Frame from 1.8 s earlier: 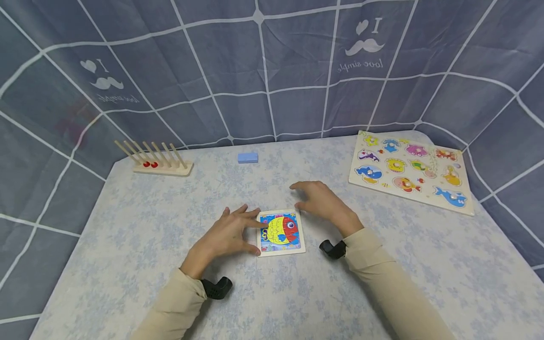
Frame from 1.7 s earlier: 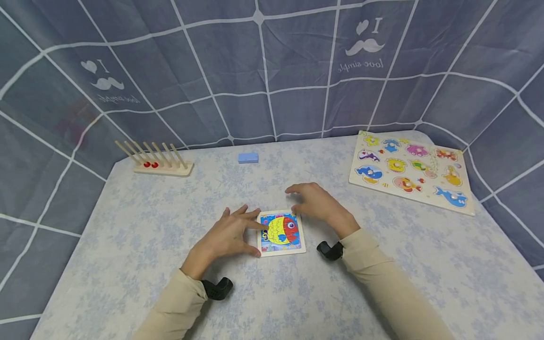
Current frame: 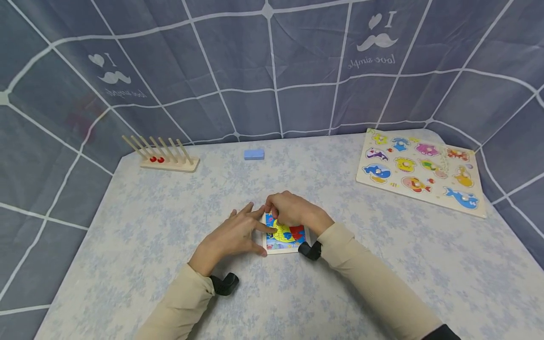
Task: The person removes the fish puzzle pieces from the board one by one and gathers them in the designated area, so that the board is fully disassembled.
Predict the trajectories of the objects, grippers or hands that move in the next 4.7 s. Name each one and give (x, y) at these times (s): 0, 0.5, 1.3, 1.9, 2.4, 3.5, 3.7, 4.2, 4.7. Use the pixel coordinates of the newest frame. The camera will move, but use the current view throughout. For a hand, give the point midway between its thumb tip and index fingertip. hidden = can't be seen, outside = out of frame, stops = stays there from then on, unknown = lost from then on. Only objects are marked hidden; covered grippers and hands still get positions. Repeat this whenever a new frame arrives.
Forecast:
blue corner jigsaw piece: (271, 219) (271, 219) (272, 218) (272, 216) (300, 214) (318, 216) (318, 216) hidden hidden
right hand: (271, 218) (271, 218) (271, 218) (265, 217) (297, 207) (316, 212) (317, 212) (285, 214) (279, 221)

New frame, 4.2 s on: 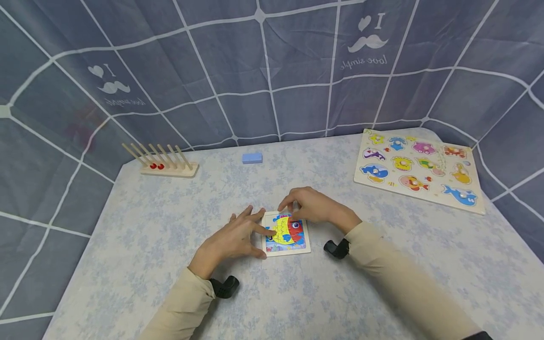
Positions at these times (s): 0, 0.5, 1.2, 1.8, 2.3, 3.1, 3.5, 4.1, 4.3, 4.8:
blue and yellow fish-back jigsaw piece: (283, 219) (283, 219) (281, 221) (294, 216) (329, 213) (331, 214) (331, 213) hidden hidden hidden
right hand: (282, 216) (277, 222) (277, 226) (292, 214) (326, 210) (330, 212) (330, 208) (293, 218) stops

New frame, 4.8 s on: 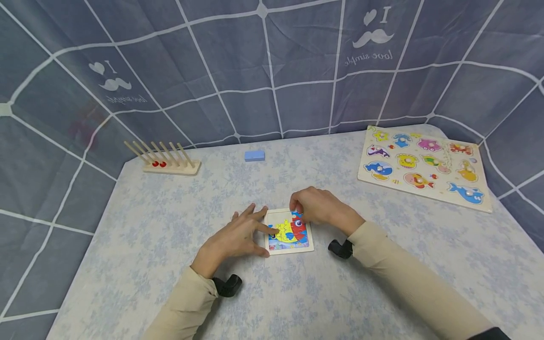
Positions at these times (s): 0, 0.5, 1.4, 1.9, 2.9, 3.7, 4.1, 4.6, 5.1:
blue and red corner jigsaw piece: (298, 216) (298, 216) (297, 218) (295, 217) (351, 208) stops
right hand: (294, 218) (292, 213) (289, 212) (291, 217) (348, 206) (350, 207) (328, 207) (277, 228) (274, 232)

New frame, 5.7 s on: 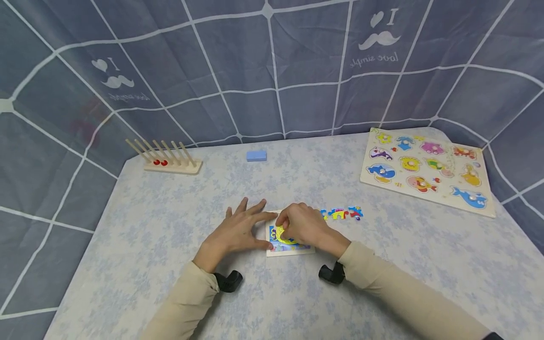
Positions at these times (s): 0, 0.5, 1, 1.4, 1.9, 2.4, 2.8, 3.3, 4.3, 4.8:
blue and yellow fish-tail jigsaw piece: (275, 233) (275, 233) (275, 233) (278, 234) (279, 228) (292, 229) (315, 227) (322, 227) stops
right hand: (276, 232) (276, 232) (278, 232) (275, 239) (274, 231) (290, 226) (312, 225) (319, 225) (323, 229) (298, 224)

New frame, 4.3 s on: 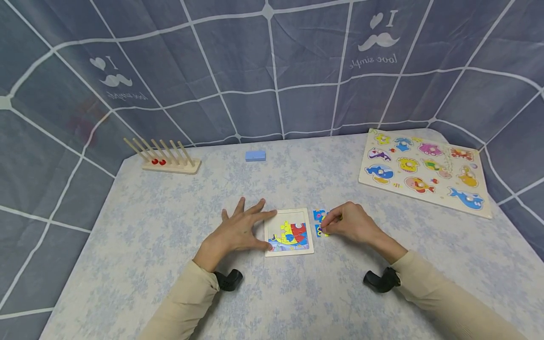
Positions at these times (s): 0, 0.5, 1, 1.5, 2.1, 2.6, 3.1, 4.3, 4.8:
yellow fish-body jigsaw piece: (287, 230) (287, 230) (287, 230) (287, 229) (287, 227) (289, 228) (288, 232) (340, 228) (340, 229)
right hand: (322, 230) (297, 224) (284, 229) (285, 230) (285, 230) (286, 229) (284, 231) (338, 223) (339, 226)

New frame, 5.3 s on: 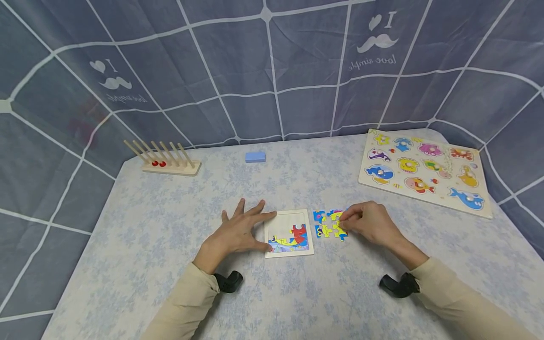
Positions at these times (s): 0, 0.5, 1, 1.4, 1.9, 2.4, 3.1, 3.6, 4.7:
red fish-mouth jigsaw piece: (299, 231) (299, 231) (299, 231) (300, 235) (301, 238) (304, 225) (356, 225) (357, 228) hidden
right hand: (338, 224) (310, 227) (301, 232) (301, 236) (299, 242) (304, 223) (353, 223) (359, 227) (325, 224)

